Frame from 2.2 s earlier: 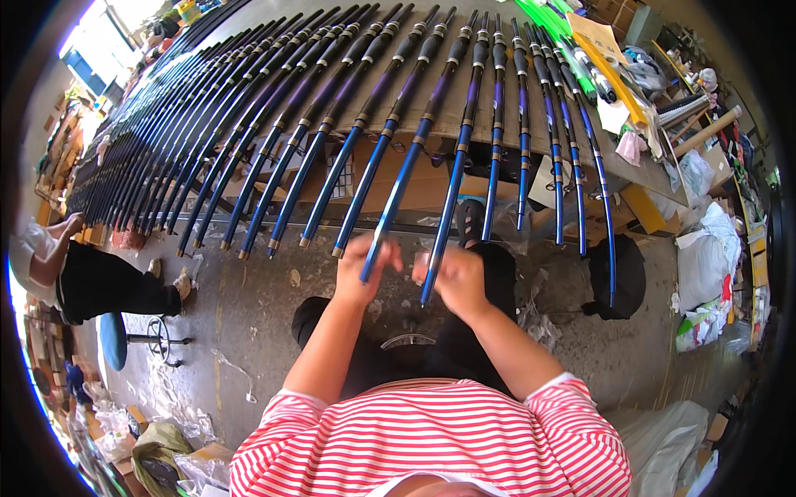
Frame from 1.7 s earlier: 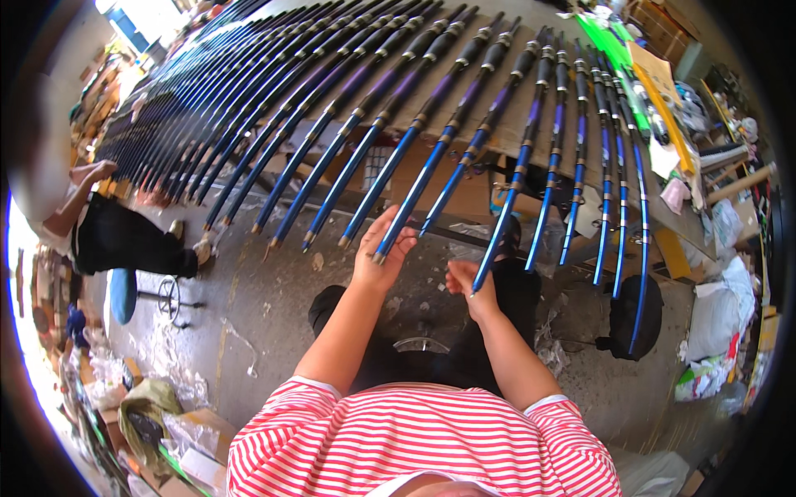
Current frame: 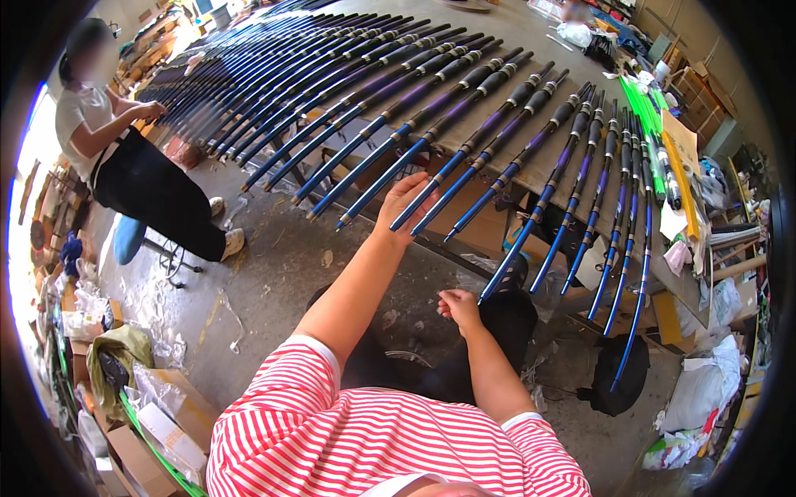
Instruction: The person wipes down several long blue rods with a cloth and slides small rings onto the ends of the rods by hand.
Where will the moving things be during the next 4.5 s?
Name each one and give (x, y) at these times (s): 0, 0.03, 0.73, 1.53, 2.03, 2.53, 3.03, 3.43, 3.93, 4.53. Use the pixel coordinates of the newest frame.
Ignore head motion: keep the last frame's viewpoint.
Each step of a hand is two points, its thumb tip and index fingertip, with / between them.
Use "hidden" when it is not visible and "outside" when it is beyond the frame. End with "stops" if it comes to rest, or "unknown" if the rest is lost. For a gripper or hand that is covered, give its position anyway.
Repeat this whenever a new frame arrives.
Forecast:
blue and purple fishing rod: (414, 121) (414, 121) (414, 121) (412, 122) (431, 116) (423, 123) stops
left hand: (418, 184)/(422, 175) (423, 180)/(426, 172) (335, 240)/(340, 234) (299, 218)/(315, 206) (380, 156)/(391, 150) (285, 204)/(295, 192) (354, 153)/(361, 149) (241, 196)/(260, 182) (240, 194)/(259, 195) (321, 131)/(335, 136)

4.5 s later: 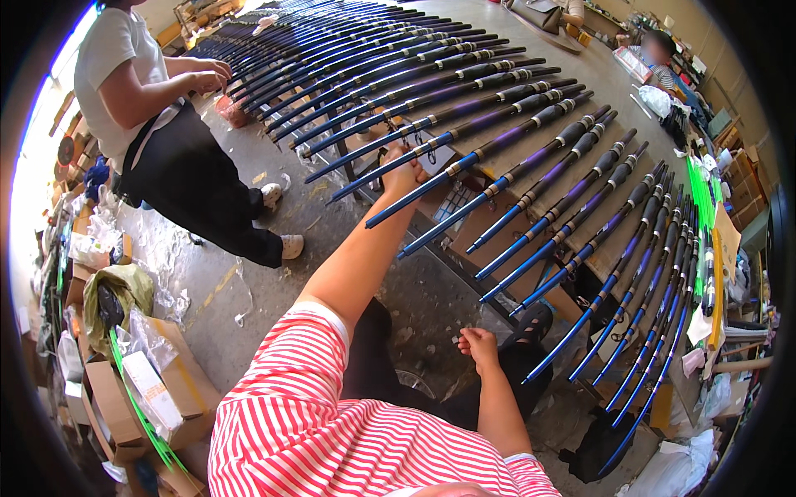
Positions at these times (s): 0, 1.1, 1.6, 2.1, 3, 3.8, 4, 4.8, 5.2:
left hand: (396, 140)/(409, 151) (385, 224)/(368, 186) (531, 332)/(529, 261) (584, 365)/(592, 327) (561, 269)/(561, 251) (549, 222)/(531, 208) (543, 237)/(525, 222) (518, 192)/(497, 184) (479, 171)/(476, 169)
right hand: (465, 330)/(461, 333) (458, 327)/(456, 331) (459, 330)/(460, 333) (472, 335)/(467, 340) (451, 364)/(453, 363) (456, 364)/(457, 364) stops

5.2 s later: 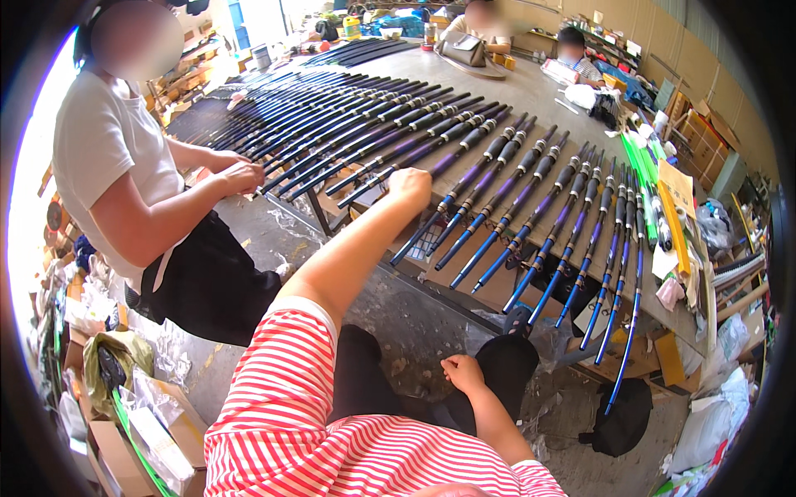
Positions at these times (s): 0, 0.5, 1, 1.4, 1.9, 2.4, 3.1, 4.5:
left hand: (419, 192)/(417, 192) (417, 179)/(402, 179) (372, 169)/(358, 168) (336, 215)/(330, 205) (319, 462)/(356, 443) outside (264, 452)/(304, 453) (342, 230)/(341, 216)
right hand: (444, 363)/(446, 365) (443, 362)/(446, 366) (443, 362)/(445, 366) (441, 361)/(442, 364) (436, 362)/(437, 366) (433, 368)/(434, 365) (467, 376)/(471, 376) (440, 340)/(440, 344)

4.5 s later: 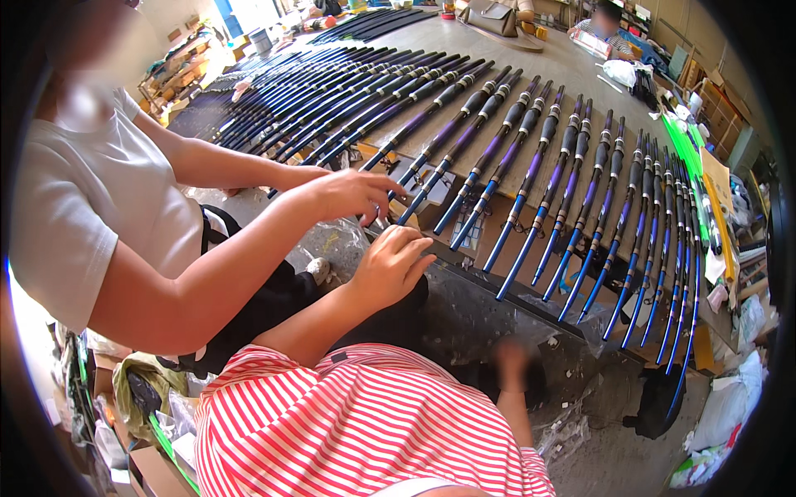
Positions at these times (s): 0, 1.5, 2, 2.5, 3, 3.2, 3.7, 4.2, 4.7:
blue and purple fishing rod: (463, 140) (381, 123) (377, 117) (401, 124) (400, 120) (371, 115) stops
blue and purple fishing rod: (442, 137) (382, 130) (368, 124) (382, 124) (381, 118) (378, 121) (360, 113) (370, 117) (370, 117)
blue and purple fishing rod: (408, 128) (408, 128) (385, 140) (382, 133) (370, 120) (370, 120) (345, 110) stops
blue and purple fishing rod: hidden hidden (339, 122) (339, 122) (350, 123) (344, 121) (314, 115) (329, 116) (375, 122)
blue and purple fishing rod: hidden hidden hidden (317, 118) (317, 118) (320, 118) (295, 112) (308, 113) (356, 121)
left hand: (430, 259)/(429, 242) (337, 200)/(345, 203) (320, 172)/(332, 179) (336, 164)/(353, 170) (293, 175)/(298, 180) (279, 160)/(284, 168) (313, 158)/(327, 159) (271, 150)/(270, 157) (293, 151)/(298, 158)
right hand: (504, 340)/(503, 343) (392, 199)/(377, 205) (348, 191)/(336, 191) (371, 182)/(362, 179) (385, 189)/(376, 185) (314, 186)/(306, 193) (340, 171)/(341, 159) (281, 167)/(277, 168) (317, 165)/(310, 165)

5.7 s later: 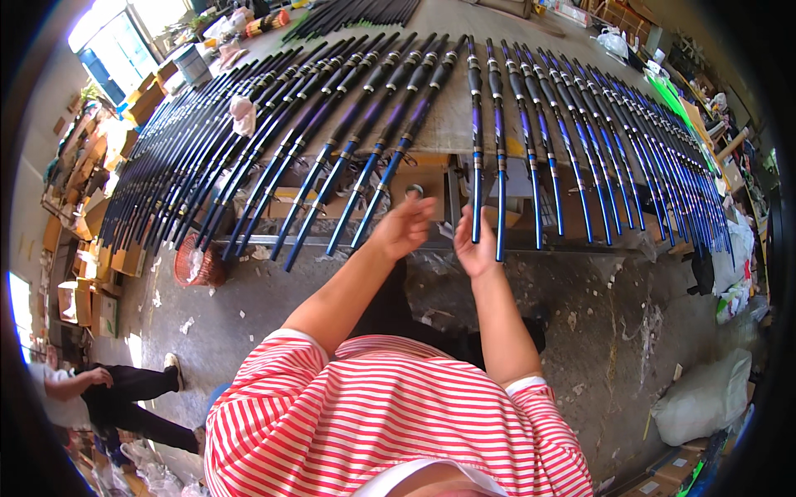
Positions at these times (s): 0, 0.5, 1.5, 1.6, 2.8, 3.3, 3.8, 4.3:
blue and purple fishing rod: (361, 128) (361, 128) (379, 115) (383, 117) (384, 117) (384, 117) hidden hidden
blue and purple fishing rod: (341, 128) (341, 128) (353, 120) (358, 120) (372, 120) (372, 120) hidden hidden
blue and purple fishing rod: hidden (311, 128) (311, 128) (311, 128) (344, 123) (343, 115) stops
blue and purple fishing rod: hidden (299, 128) (299, 128) (299, 128) (330, 121) stops
blue and purple fishing rod: hidden hidden (265, 133) (265, 133) (265, 133) (278, 131) (279, 125) (288, 127)
blue and purple fishing rod: hidden hidden (256, 134) (256, 134) (256, 134) (256, 135) (268, 130) (274, 128)
blue and purple fishing rod: hidden hidden hidden hidden (234, 145) (234, 145) (234, 145) (252, 145)
left hand: (412, 193)/(433, 201) (355, 192)/(374, 205) (339, 192)/(356, 190) (347, 190)/(365, 186) (313, 179)/(326, 175) (230, 214)/(237, 222) (266, 187)/(281, 179) (207, 219)/(214, 222)
right hand: (484, 210)/(468, 207) (404, 198)/(395, 197) (385, 198)/(375, 188) (394, 196)/(385, 185) (348, 187)/(342, 178) (261, 211)/(257, 223) (296, 191)/(292, 183) (234, 224)/(233, 237)

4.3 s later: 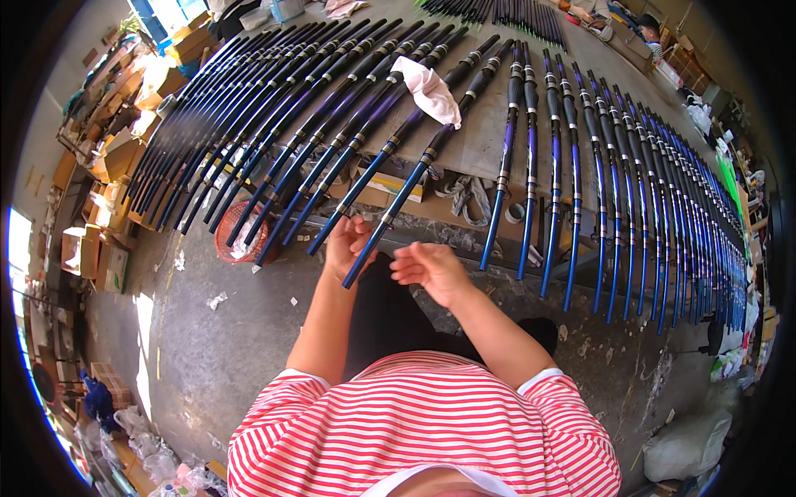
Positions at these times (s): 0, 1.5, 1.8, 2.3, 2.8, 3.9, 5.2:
blue and purple fishing rod: (442, 137) (475, 132) (475, 132) (475, 132) hidden hidden hidden
blue and purple fishing rod: (404, 130) (449, 136) (449, 136) (449, 136) hidden hidden hidden
blue and purple fishing rod: (371, 124) (371, 116) (404, 119) (409, 121) (409, 121) hidden hidden
blue and purple fishing rod: (352, 124) (358, 115) (385, 119) (389, 119) (389, 119) hidden hidden
blue and purple fishing rod: hidden (328, 117) (328, 117) (330, 120) (352, 114) (355, 110) hidden
blue and purple fishing rod: hidden (309, 116) (309, 116) (306, 122) (327, 117) (342, 112) hidden
blue and purple fishing rod: hidden (287, 120) (287, 120) (287, 120) (287, 120) (311, 110) (260, 110)
blue and purple fishing rod: hidden (272, 120) (272, 120) (272, 120) (272, 120) (302, 111) (254, 114)
left hand: (339, 212)/(357, 222) (304, 190)/(320, 199) (361, 185)/(382, 175) (263, 193)/(278, 204) (314, 179)/(341, 174) (272, 183)/(284, 190) (188, 188)/(198, 197)
right hand: (419, 243)/(400, 255) (331, 189)/(324, 195) (396, 196)/(393, 179) (301, 210)/(294, 221) (360, 192)/(356, 173) (331, 183)/(311, 189) (192, 194)/(191, 200)

